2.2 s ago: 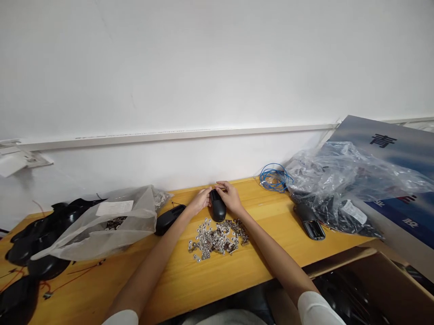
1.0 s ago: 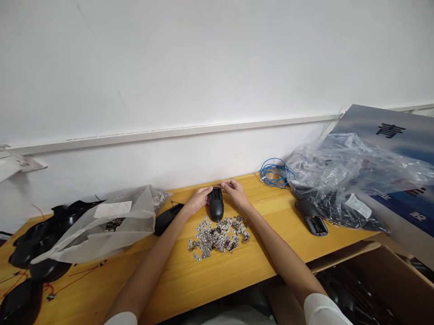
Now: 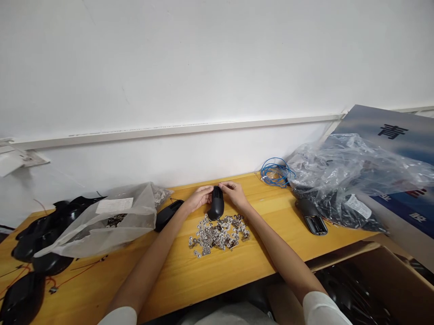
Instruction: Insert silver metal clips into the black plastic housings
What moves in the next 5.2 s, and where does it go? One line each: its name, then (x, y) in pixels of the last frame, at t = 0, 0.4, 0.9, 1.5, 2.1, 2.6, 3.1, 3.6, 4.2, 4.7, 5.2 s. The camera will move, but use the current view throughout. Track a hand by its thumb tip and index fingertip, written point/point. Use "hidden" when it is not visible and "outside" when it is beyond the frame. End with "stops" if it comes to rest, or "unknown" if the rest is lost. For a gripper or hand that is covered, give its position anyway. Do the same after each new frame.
black plastic housing: (216, 203) (214, 204) (210, 203) (209, 202) (209, 201) (210, 201) (213, 203) (209, 202) stops

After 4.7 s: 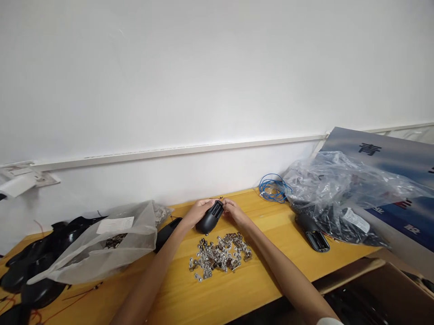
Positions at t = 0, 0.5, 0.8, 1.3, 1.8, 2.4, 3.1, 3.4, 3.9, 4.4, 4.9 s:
black plastic housing: (210, 218) (209, 218) (220, 185) (220, 195) (220, 197) (219, 197) (248, 216) (296, 225) (316, 227) (309, 225) (293, 203)
black plastic housing: (313, 233) (313, 233) (313, 233) (313, 233) (313, 233) (313, 233) (313, 233) (313, 233) (313, 233) (303, 219) (279, 200)
left hand: (218, 201)/(220, 203) (213, 198)/(214, 201) (203, 189)/(210, 197) (212, 203)/(211, 212) (212, 206)/(209, 212) (212, 207)/(209, 213) (239, 229)/(234, 235) (210, 229)/(209, 230) (170, 245)/(163, 231) (170, 245)/(163, 236) (170, 247)/(164, 237)
right hand: (220, 205)/(223, 209) (221, 202)/(223, 208) (226, 197)/(228, 198) (220, 209)/(219, 209) (220, 212)/(217, 211) (219, 213)/(215, 211) (240, 222)/(244, 220) (286, 235)/(297, 227) (310, 236)/(325, 226) (306, 235)/(320, 227) (279, 216)/(279, 214)

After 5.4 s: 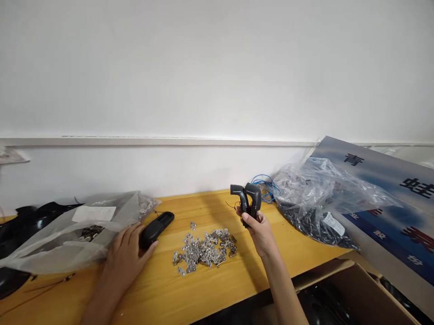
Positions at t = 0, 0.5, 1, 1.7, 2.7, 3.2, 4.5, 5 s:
black plastic housing: (254, 200) (224, 215) (229, 225) (221, 212) (220, 211) (217, 211) (351, 265) (363, 280)
black plastic housing: (242, 200) (208, 218) (203, 225) (210, 226) (211, 227) (209, 222) (357, 276) hidden
black plastic housing: (156, 229) (154, 232) (154, 232) (154, 232) (154, 232) (154, 232) (157, 228) (164, 223)
left hand: (152, 241)/(145, 226) (209, 213)/(201, 188) (229, 226)/(229, 197) (208, 203)/(212, 199) (198, 211)/(200, 204) (196, 213)/(198, 208) (160, 232)/(156, 220) (168, 229)/(156, 209)
right hand: (242, 214)/(241, 210) (218, 234)/(216, 221) (209, 245)/(207, 227) (217, 231)/(227, 208) (224, 219)/(229, 208) (223, 219)/(226, 208) (349, 274)/(356, 277) unknown

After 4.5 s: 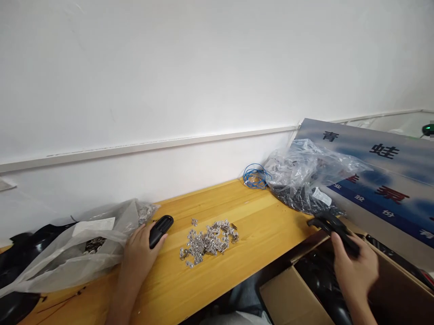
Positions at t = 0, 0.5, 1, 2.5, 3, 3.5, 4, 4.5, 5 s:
black plastic housing: (337, 228) (347, 238) (359, 251) (205, 226) hidden hidden hidden hidden hidden
black plastic housing: (327, 228) hidden hidden (205, 239) hidden hidden hidden hidden hidden
black plastic housing: (159, 230) (165, 224) (167, 229) (157, 243) (166, 236) (184, 219) (185, 197) (172, 199) (178, 201)
left hand: (163, 233)/(157, 223) (170, 228)/(156, 213) (171, 234)/(162, 220) (192, 238)/(187, 219) (168, 243)/(160, 232) (184, 226)/(183, 210) (169, 210)/(166, 206) (173, 202)/(173, 206) (181, 211)/(181, 206)

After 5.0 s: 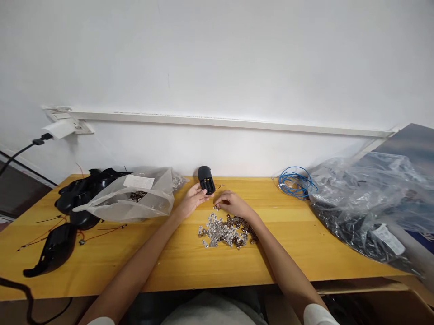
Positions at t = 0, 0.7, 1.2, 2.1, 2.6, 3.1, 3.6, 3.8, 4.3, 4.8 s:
black plastic housing: (206, 180) (210, 179) (211, 180) (214, 182) (213, 182) (205, 174) (206, 223) (205, 225) (202, 225) (213, 205)
left hand: (208, 191)/(208, 185) (214, 197)/(211, 186) (216, 199)/(211, 187) (217, 201)/(213, 188) (217, 201)/(212, 188) (193, 180)/(192, 173) (212, 194)/(211, 191) (218, 199)/(213, 198) (215, 199)/(210, 201) (204, 184)/(205, 184)
right hand: (217, 204)/(214, 206) (215, 194)/(215, 195) (215, 194)/(216, 196) (219, 200)/(221, 200) (218, 200)/(221, 201) (220, 194)/(220, 193) (218, 197)/(217, 204) (215, 201)/(218, 209) (214, 203)/(216, 209) (220, 190)/(214, 197)

